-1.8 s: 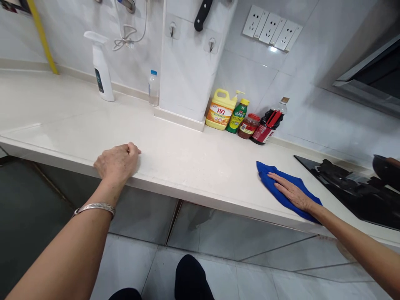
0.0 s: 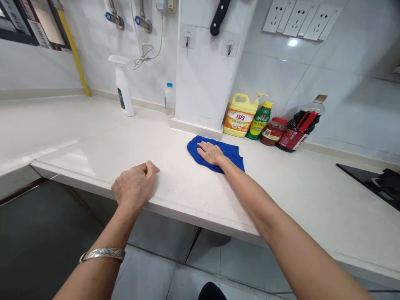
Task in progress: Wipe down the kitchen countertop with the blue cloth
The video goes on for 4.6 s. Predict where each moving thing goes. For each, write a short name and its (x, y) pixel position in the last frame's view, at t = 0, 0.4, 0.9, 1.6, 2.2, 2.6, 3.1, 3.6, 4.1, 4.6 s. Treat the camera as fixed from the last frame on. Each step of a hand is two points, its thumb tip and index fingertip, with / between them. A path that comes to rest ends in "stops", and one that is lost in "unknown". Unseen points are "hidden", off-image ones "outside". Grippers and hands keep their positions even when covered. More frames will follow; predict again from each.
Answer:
blue cloth: (216, 155) (220, 157) (234, 176) (261, 196) (267, 195) (274, 189) (283, 192) (283, 194) (290, 173) (273, 190)
left hand: (148, 165)/(154, 173) (148, 164)/(154, 172) (149, 164)/(155, 171) (151, 161)/(154, 168) (250, 184)/(244, 171) (252, 179)/(244, 169) (259, 180)/(252, 172) (256, 180)/(250, 172) (259, 157)/(248, 152) (245, 163)/(238, 157)
right hand: (197, 149)/(197, 144) (200, 151)/(202, 146) (211, 170)/(212, 162) (236, 185)/(234, 174) (258, 193)/(248, 178) (281, 180)/(271, 167) (300, 189)/(294, 185) (304, 197)/(295, 189) (331, 173)/(328, 170) (309, 177)/(301, 168)

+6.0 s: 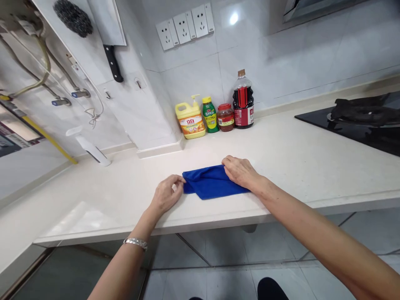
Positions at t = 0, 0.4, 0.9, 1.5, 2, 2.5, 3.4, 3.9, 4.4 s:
blue cloth: (216, 182) (216, 179) (217, 177) (216, 176) (214, 178) (215, 181) (213, 183) (214, 182) (215, 204)
left hand: (180, 183)/(184, 182) (187, 181)/(191, 179) (184, 179)/(183, 160) (190, 168)/(184, 162) (185, 173)/(180, 167) (203, 175)/(199, 164) (201, 180)/(203, 169) (212, 183)/(208, 170) (212, 207)/(208, 188)
right hand: (225, 166)/(223, 167) (212, 188)/(210, 189) (210, 177)/(212, 182) (211, 174)/(210, 176) (208, 172)/(216, 186) (226, 162)/(227, 163) (221, 176)/(219, 167) (221, 174)/(219, 165) (225, 197)/(222, 181)

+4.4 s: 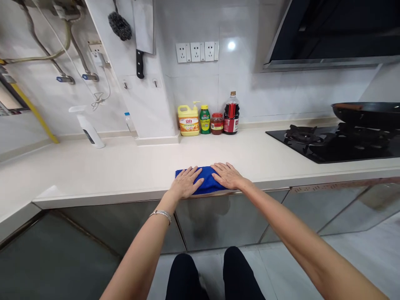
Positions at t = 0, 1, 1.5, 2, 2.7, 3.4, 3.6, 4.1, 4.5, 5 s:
blue cloth: (205, 180) (198, 149) (196, 146) (190, 167) (156, 168) (158, 156) (163, 157) (195, 164) (226, 167) (257, 162)
left hand: (204, 179)/(201, 169) (197, 147)/(196, 143) (195, 145)/(194, 141) (188, 167)/(188, 160) (154, 166)/(154, 160) (157, 154)/(155, 150) (162, 156)/(159, 152) (194, 164)/(191, 158) (226, 168)/(222, 160) unknown
right hand: (213, 175)/(211, 166) (201, 147)/(201, 143) (200, 144)/(200, 140) (196, 165)/(193, 160) (160, 165)/(159, 160) (162, 153)/(160, 150) (168, 154)/(165, 151) (202, 162)/(197, 157) (236, 166)/(229, 160) (267, 160)/(260, 155)

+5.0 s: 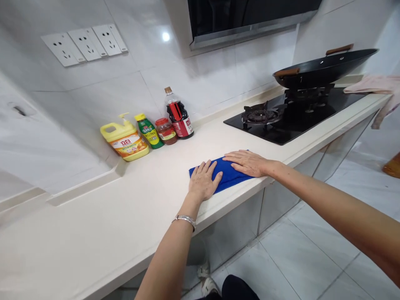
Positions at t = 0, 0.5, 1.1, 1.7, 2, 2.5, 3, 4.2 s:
blue cloth: (222, 172) (216, 153) (198, 148) (158, 174) (153, 194) (152, 223) (153, 220) (236, 151)
right hand: (231, 165)/(222, 160) (221, 148)/(217, 144) (201, 143)/(199, 139) (161, 169)/(160, 164) (157, 188)/(156, 180) (160, 215)/(158, 205) (154, 216)/(153, 201) (238, 148)/(234, 142)

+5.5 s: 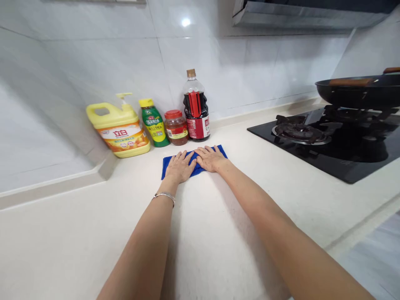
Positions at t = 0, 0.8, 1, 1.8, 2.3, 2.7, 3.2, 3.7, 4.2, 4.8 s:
blue cloth: (194, 162) (153, 255) (148, 283) (101, 294) (66, 261) (71, 229) (70, 221) (51, 259) outside outside
left hand: (196, 160)/(192, 152) (155, 262)/(154, 226) (150, 288)/(151, 242) outside/(112, 253) (63, 262)/(85, 232) (69, 228)/(85, 209) (67, 220)/(83, 201) (47, 259)/(64, 231) outside/(37, 289) outside/(25, 287)
right hand: (197, 158)/(195, 151) (156, 262)/(158, 225) (150, 293)/(156, 242) unknown

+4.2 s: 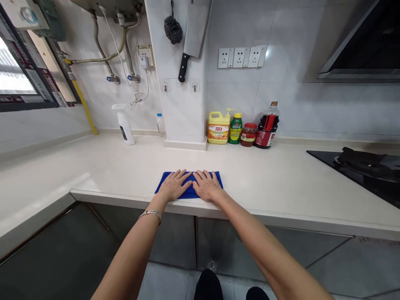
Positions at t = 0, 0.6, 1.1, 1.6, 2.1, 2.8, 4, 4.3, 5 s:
blue cloth: (189, 184) (182, 182) (175, 170) (176, 161) (179, 158) (181, 169) (233, 185) (234, 179) (231, 163)
left hand: (191, 183)/(191, 173) (185, 178)/(187, 171) (175, 167)/(177, 162) (178, 157)/(180, 154) (179, 154)/(178, 150) (179, 165)/(177, 160) (230, 180)/(223, 172) (232, 173)/(227, 166) (230, 158)/(226, 154)
right hand: (193, 182)/(194, 173) (184, 181)/(188, 172) (176, 168)/(178, 162) (177, 159)/(180, 155) (181, 155)/(183, 152) (184, 167)/(186, 161) (237, 185)/(232, 176) (238, 178)/(235, 170) (234, 162)/(233, 157)

